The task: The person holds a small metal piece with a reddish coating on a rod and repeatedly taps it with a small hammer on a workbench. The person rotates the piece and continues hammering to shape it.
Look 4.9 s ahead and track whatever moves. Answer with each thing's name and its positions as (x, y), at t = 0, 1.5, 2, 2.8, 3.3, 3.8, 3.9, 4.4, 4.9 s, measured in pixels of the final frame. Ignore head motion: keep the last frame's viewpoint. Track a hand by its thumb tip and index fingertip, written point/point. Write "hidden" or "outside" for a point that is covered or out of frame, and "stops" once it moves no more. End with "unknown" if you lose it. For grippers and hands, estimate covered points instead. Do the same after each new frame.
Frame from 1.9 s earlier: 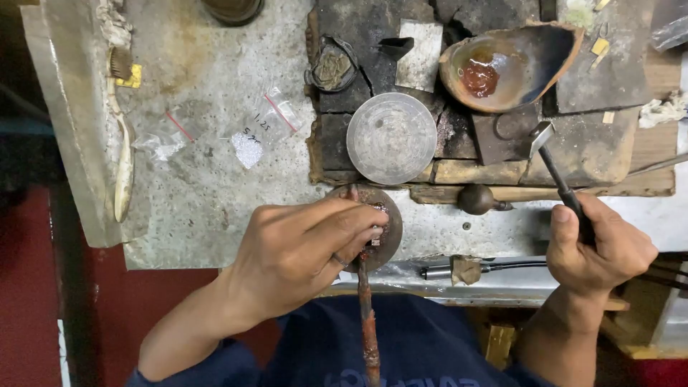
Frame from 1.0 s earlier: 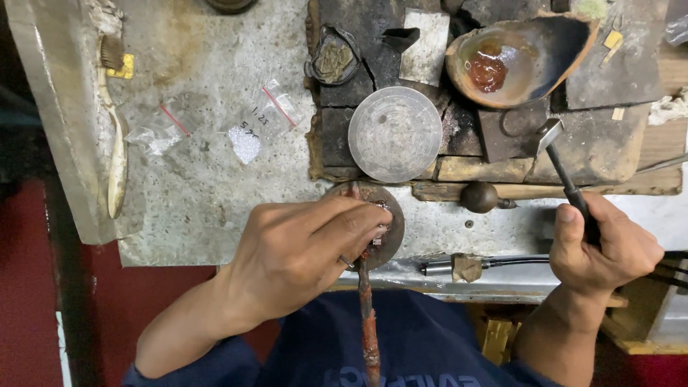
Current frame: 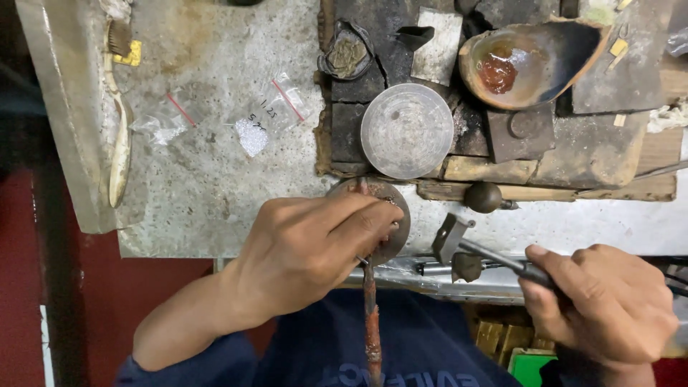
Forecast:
small hammer with black grip: (503, 260) (478, 258) (475, 254) (473, 256) (471, 253) (474, 252) (478, 258) (534, 295) (434, 304)
red-coated rod with lettered metal piece: (370, 290) (368, 291) (368, 290) (369, 289) (369, 287) (368, 286) (368, 287) (368, 286) (390, 282)
steel punch: (362, 259) (365, 258) (365, 259) (367, 260) (368, 260) (368, 260) (363, 259) (337, 256) (346, 249)
left hand: (382, 215)/(393, 216) (388, 212)/(391, 213) (383, 210)/(389, 212) (376, 210)/(390, 212) (374, 207)/(386, 212) (373, 204)/(386, 211) (381, 209)/(391, 211) (371, 217)/(374, 209) (361, 231)/(369, 222)
right hand: (532, 277)/(533, 247) (511, 281)/(513, 244) (508, 278)/(514, 244) (505, 279)/(510, 245) (504, 280)/(509, 244) (505, 276)/(511, 243) (509, 282)/(512, 244) (487, 296)/(494, 303) (405, 349)/(445, 334)

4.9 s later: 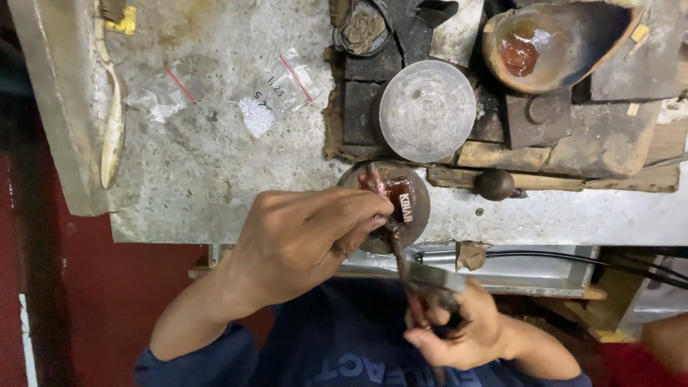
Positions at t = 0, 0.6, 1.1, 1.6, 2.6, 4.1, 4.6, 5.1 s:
small hammer with black grip: (441, 292) (646, 298) (576, 261) (545, 241) (510, 234) (504, 210) stops
red-coated rod with lettered metal piece: (404, 269) (399, 269) (399, 270) (403, 273) (411, 274) (412, 268) (395, 266) (423, 292)
graver with round wooden handle: hidden hidden hidden hidden hidden (528, 266) (453, 251) (446, 251)
steel punch: (360, 234) (370, 226) (372, 227) (376, 229) (376, 235) hidden hidden (339, 247)
left hand: (375, 215)/(384, 206) (400, 194)/(411, 191) (398, 195)/(406, 193) (381, 188)/(404, 193) (399, 195)/(408, 191) (329, 258)/(333, 247) (369, 218)/(375, 201) (375, 217)/(382, 199)
right hand: (412, 337)/(451, 322) (624, 261)/(641, 244) (588, 269)/(607, 231) (562, 251)/(579, 221) (539, 235)/(537, 222) (492, 264)/(527, 257) (420, 250)/(458, 242) (412, 249)/(457, 239)

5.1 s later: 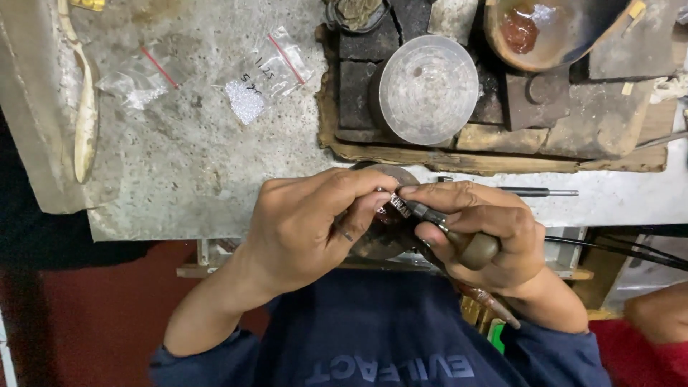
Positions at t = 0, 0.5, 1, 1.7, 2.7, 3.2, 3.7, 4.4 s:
red-coated rod with lettered metal piece: (446, 274) (444, 271) (442, 270) (441, 269) (439, 269) (437, 268) (434, 263) (439, 260)
graver with round wooden handle: (456, 233) (456, 233) (452, 237) (448, 240) (453, 238) (452, 239) (450, 239) (484, 235)
left hand: (384, 200)/(390, 180) (382, 199)/(390, 182) (385, 196)/(391, 182) (389, 194)/(394, 185) (384, 197)/(388, 183) (380, 196)/(386, 182) (378, 197)/(386, 183) (360, 239)/(371, 222)
right hand: (420, 233)/(466, 221) (421, 230)/(466, 220) (418, 226)/(450, 222) (414, 226)/(422, 199) (416, 217)/(415, 206) (418, 216)/(413, 204) (407, 226)/(428, 223) (452, 220)/(471, 240)

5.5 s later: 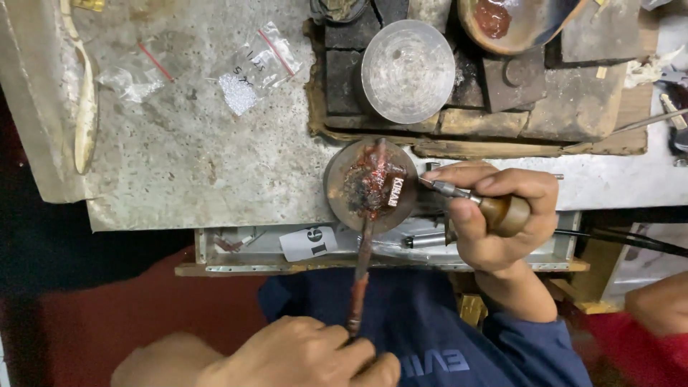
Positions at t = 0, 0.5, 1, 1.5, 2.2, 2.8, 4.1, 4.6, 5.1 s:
small hammer with black grip: (497, 172) (497, 172) (497, 172) (497, 172) (497, 172) (487, 175) (457, 248) (544, 215) (524, 199)
red-coated rod with lettered metal piece: (365, 247) (272, 180) (287, 178) (290, 179) (278, 182) stops
graver with round wooden handle: (484, 204) (452, 244) (457, 225) (459, 223) (575, 175) (568, 158) stops
steel punch: hidden hidden (331, 289) (329, 284) (324, 277) (333, 268) (344, 272) (279, 262) (337, 266)
left hand: (388, 368)/(370, 365) (200, 201)/(209, 188) (351, 255)/(361, 238) (352, 251)/(356, 234) (362, 232)/(370, 220) (365, 217)/(377, 212) (375, 221)/(379, 217) (319, 217)/(332, 203) (374, 221)/(380, 213)
right hand: (459, 201)/(492, 190) (422, 236)/(448, 233) (410, 232)/(438, 224) (407, 233)/(429, 226) (535, 163)/(590, 156) (490, 174)/(494, 165) (489, 272)/(484, 235) (556, 226)/(564, 203) (532, 209)/(540, 188)

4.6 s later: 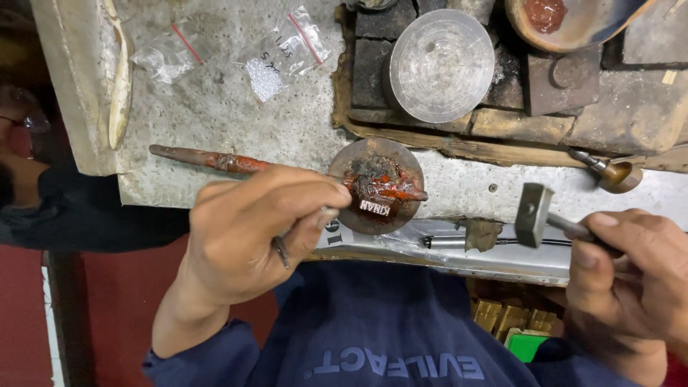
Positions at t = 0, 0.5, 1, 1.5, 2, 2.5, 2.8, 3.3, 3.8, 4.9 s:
small hammer with black grip: (575, 229) (556, 209) (551, 204) (549, 203) (541, 205) (487, 245) (475, 243) (511, 223) (521, 220) (463, 250)
red-coated rod with lettered metal piece: (282, 168) (282, 168) (282, 168) (282, 168) (282, 168) (282, 168) (282, 168) (282, 168) (282, 168) (434, 246)
steel punch: (282, 253) (341, 262) (345, 262) (346, 263) (349, 264) (354, 265) (355, 267) (345, 254) hidden hidden
left hand: (325, 210)/(342, 197) (385, 219)/(392, 212) (383, 211)/(392, 210) (378, 205)/(392, 211) (378, 204)/(394, 211) (399, 215)/(394, 215) (398, 224)/(398, 210) (384, 221)/(399, 211) (201, 154)/(221, 135) (409, 315)/(422, 316)
right hand: (588, 243)/(600, 218) (562, 221)/(575, 199) (555, 215)/(569, 194) (553, 215)/(568, 192) (548, 218)/(560, 196) (511, 266)/(520, 232) (500, 272)/(500, 236) (528, 239)/(542, 215) (526, 230)/(519, 207) (444, 277)/(474, 256)

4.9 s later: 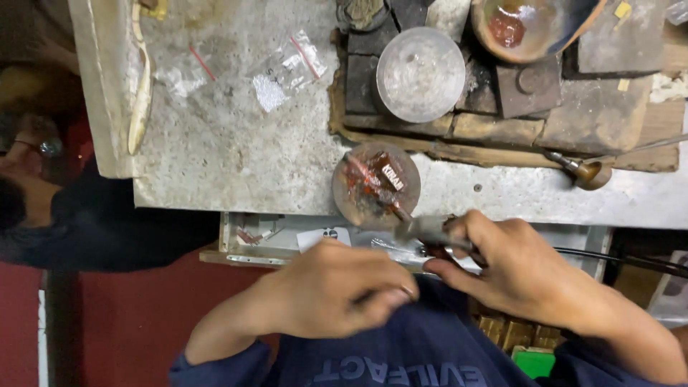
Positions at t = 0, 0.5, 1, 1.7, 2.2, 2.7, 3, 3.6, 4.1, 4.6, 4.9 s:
small hammer with black grip: (446, 233) (502, 197) (510, 201) (539, 191) (539, 194) (474, 255) (488, 252) (465, 250) (612, 201) (580, 200) (560, 198)
red-coated rod with lettered metal piece: (421, 234) (457, 197) (460, 199) (461, 201) (464, 203) (459, 194) stops
steel punch: hidden (220, 213) (240, 197) (283, 158) (266, 180) (407, 258) (408, 255) (405, 239) (369, 138) (368, 140) (368, 144)
left hand: (398, 292)/(410, 293) (241, 178)/(235, 173) (239, 200)/(261, 182) (263, 140)/(269, 130) (289, 191)/(294, 174) (399, 269)/(397, 255) (397, 271)/(393, 257) (382, 245)/(397, 234) (365, 134)/(380, 137) (364, 136)/(378, 141) (367, 146)/(378, 147)
right hand: (434, 269)/(459, 246) (484, 226)/(523, 192) (489, 228)/(531, 191) (503, 219)/(557, 196) (510, 224)/(550, 196) (412, 269)/(416, 257) (417, 262)/(413, 254) (411, 262)/(410, 243) (604, 208)/(580, 214) (584, 211)/(596, 186) (565, 216)/(569, 181)

